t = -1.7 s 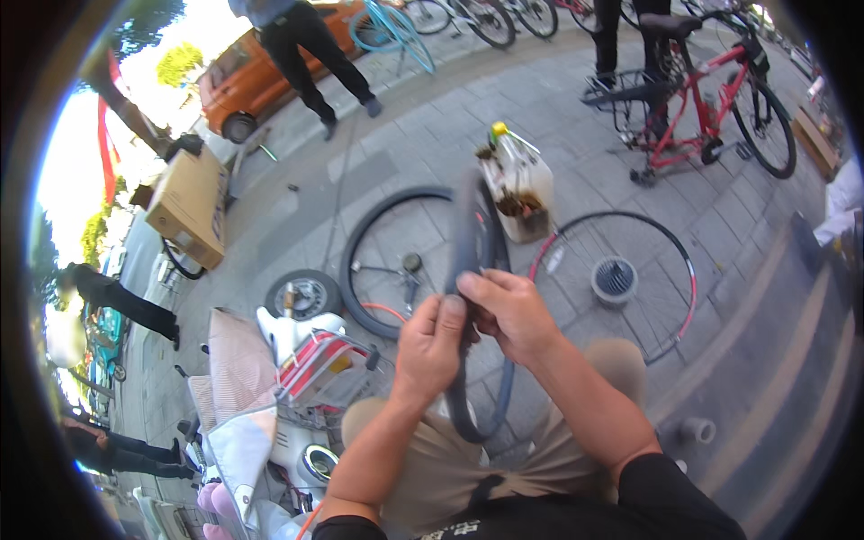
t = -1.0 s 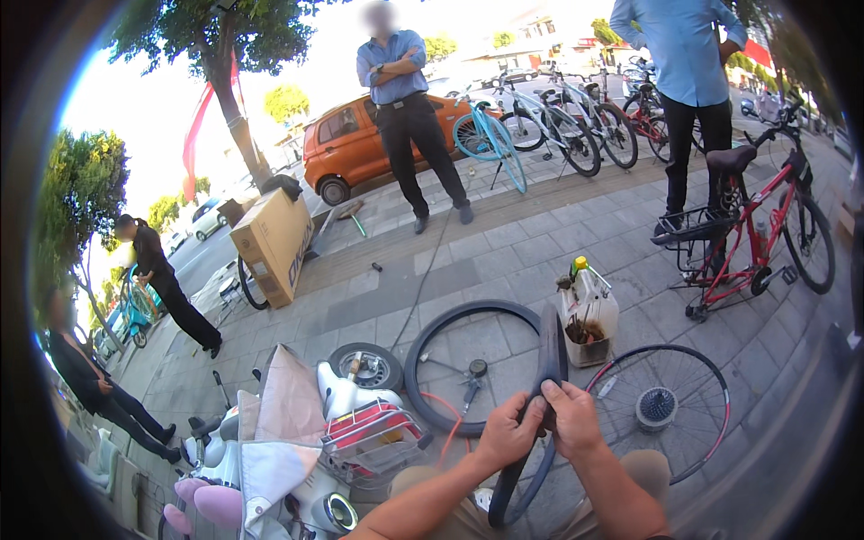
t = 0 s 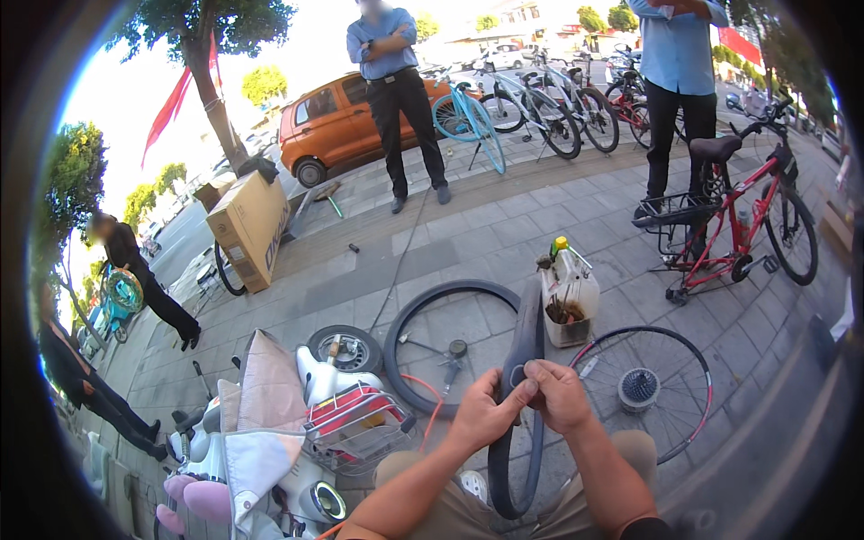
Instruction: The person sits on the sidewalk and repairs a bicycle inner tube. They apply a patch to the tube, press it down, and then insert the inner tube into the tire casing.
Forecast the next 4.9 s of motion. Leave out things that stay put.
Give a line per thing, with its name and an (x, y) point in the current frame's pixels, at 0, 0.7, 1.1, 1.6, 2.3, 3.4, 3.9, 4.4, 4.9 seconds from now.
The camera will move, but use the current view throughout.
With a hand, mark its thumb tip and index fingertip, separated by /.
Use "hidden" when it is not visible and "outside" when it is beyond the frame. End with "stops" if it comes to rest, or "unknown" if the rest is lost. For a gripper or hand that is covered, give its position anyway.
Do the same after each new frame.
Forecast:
black bicycle inner tube: (520, 385) (528, 377) (520, 376) (520, 382) (525, 380) (544, 382) (566, 388) (570, 409) (560, 420)
left hand: (526, 381)/(523, 385) (524, 393)/(518, 400) (517, 381)/(513, 383) (532, 392)/(521, 398) (524, 395)/(518, 395) (540, 400)/(542, 400) (555, 429)/(564, 424) (562, 439)/(570, 427) (562, 433)/(565, 430)
right hand: (531, 364)/(522, 377) (532, 369)/(519, 379) (526, 366)/(513, 374) (541, 367)/(531, 378) (537, 368)/(526, 378) (538, 388)/(552, 404) (557, 417)/(565, 424) (565, 423)/(563, 429) (564, 400)/(564, 423)

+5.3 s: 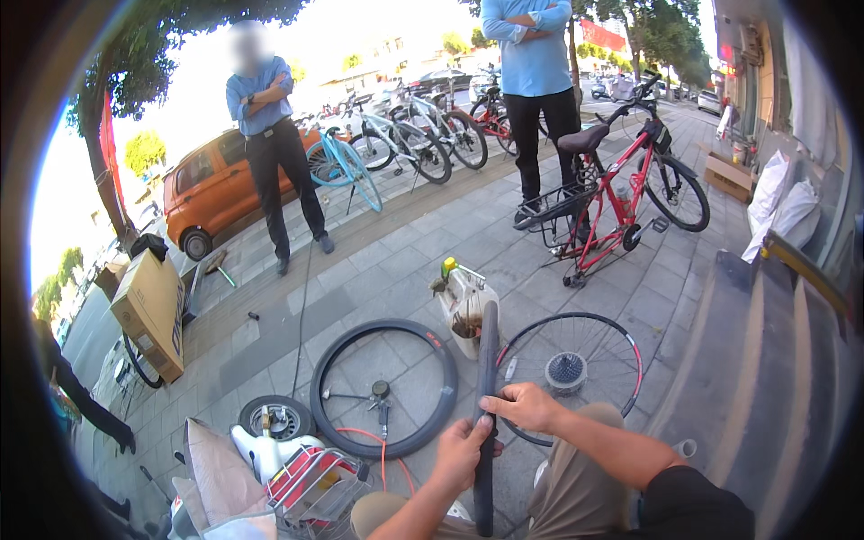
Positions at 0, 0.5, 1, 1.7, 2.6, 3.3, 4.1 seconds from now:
black bicycle inner tube: (486, 408) (492, 394) (484, 402) (469, 402) (465, 404) (467, 402) (476, 398)
left hand: (486, 418)/(491, 424) (486, 419)/(493, 420) (484, 414)/(487, 418) (469, 407)/(477, 407) (472, 403)/(477, 403) stops
right hand: (484, 406)/(491, 413) (491, 410)/(500, 414) (482, 394)/(484, 410) (473, 398)/(470, 404) (473, 389)/(473, 402) (474, 384)/(476, 399) (482, 366)/(480, 397)

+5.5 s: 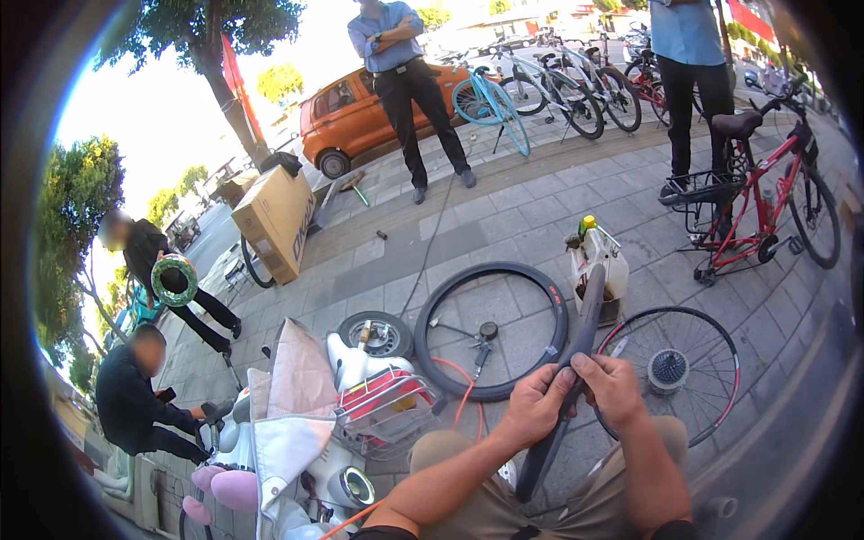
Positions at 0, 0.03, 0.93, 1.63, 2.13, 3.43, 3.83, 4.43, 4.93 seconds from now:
black bicycle inner tube: (571, 374) (571, 374) (577, 371) (585, 361) (571, 360) (568, 365) stops
left hand: (571, 372)/(578, 378) (572, 374)/(579, 379) (573, 388)/(576, 385) (580, 386)/(583, 379) (571, 357)/(577, 365) (572, 371)/(570, 366) (570, 376)/(568, 373) (554, 373)/(552, 375) (553, 376)/(550, 381)
right hand: (579, 358)/(572, 371) (579, 360)/(572, 373) (580, 370)/(573, 376) (591, 358)/(582, 368) (592, 349)/(586, 363) (584, 354)/(576, 366) (579, 355)/(571, 365) (563, 363)/(554, 372) (559, 362)/(547, 374)

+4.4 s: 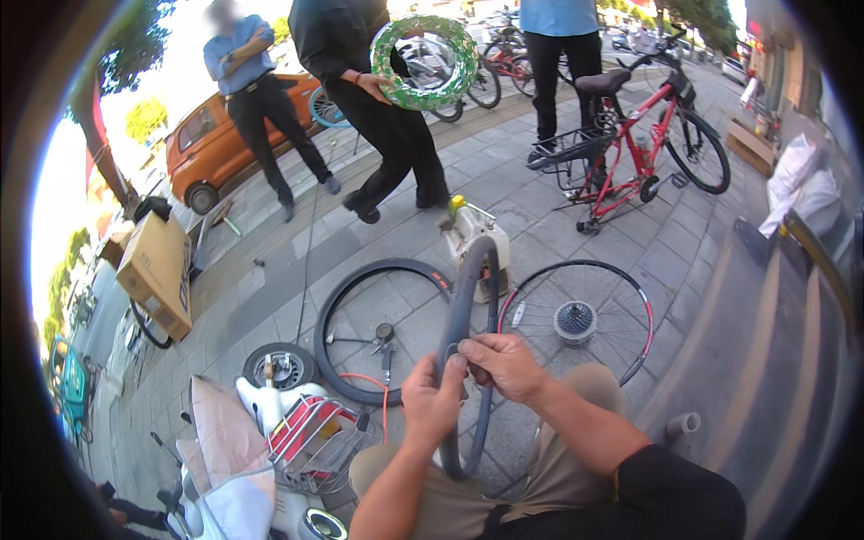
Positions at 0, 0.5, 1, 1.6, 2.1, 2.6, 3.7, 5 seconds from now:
black bicycle inner tube: (462, 348) (468, 350) (474, 346) (473, 353) (459, 353) (475, 355) (449, 358) (506, 305)
left hand: (459, 358)/(459, 360) (460, 361)/(459, 366) (450, 355)/(454, 368) (464, 365)/(464, 373) (452, 369)/(448, 354) (482, 375)/(478, 367) (435, 338)/(440, 353) (358, 335)/(384, 328)
right hand: (465, 345)/(459, 357) (460, 346)/(453, 361) (456, 342)/(444, 355) (467, 327)/(460, 359) (476, 326)/(460, 347) (472, 363)/(488, 366) (476, 423)/(467, 376) (507, 308)/(506, 283)

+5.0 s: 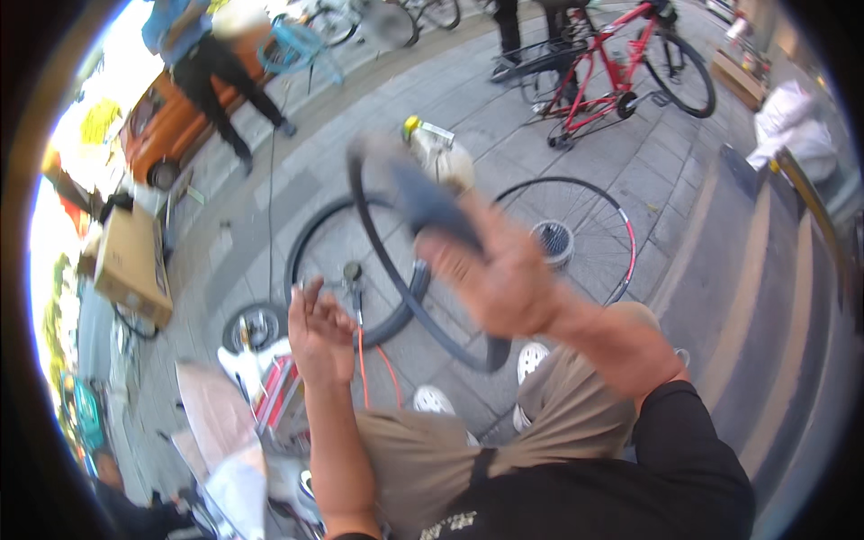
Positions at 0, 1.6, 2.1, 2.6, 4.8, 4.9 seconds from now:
black bicycle inner tube: (429, 243) hidden hidden hidden (534, 219) (523, 206)
left hand: (294, 292)/(321, 279) (251, 350)/(270, 332) (277, 346)/(293, 341) (390, 346)/(378, 338) (398, 339)/(382, 326) (403, 336)/(390, 320)

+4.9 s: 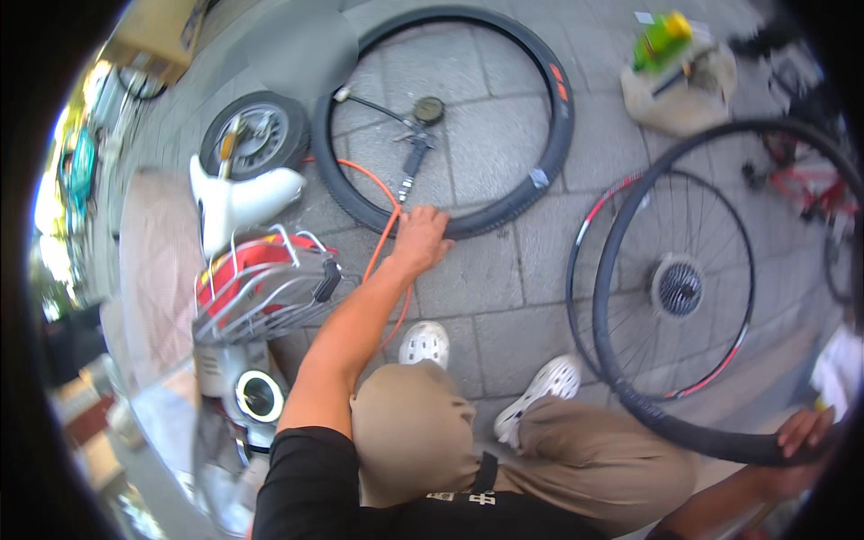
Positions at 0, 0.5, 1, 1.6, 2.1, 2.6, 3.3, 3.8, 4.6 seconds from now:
black bicycle inner tube: (729, 286) (726, 328) (718, 342) hidden hidden hidden (462, 119) (453, 156) (445, 165)
tire inflator gauge with orange hose: (420, 135) (436, 135) (469, 185) (386, 341) (358, 330) (387, 343) (387, 343) (387, 343) hidden
left hand: (450, 246)/(446, 213) (453, 202)/(423, 185) (421, 251)/(422, 231) (387, 405)/(379, 386) (400, 314)/(400, 299) (417, 251)/(418, 240) (410, 225)/(417, 229) (401, 233)/(405, 232) (394, 247)/(397, 243)

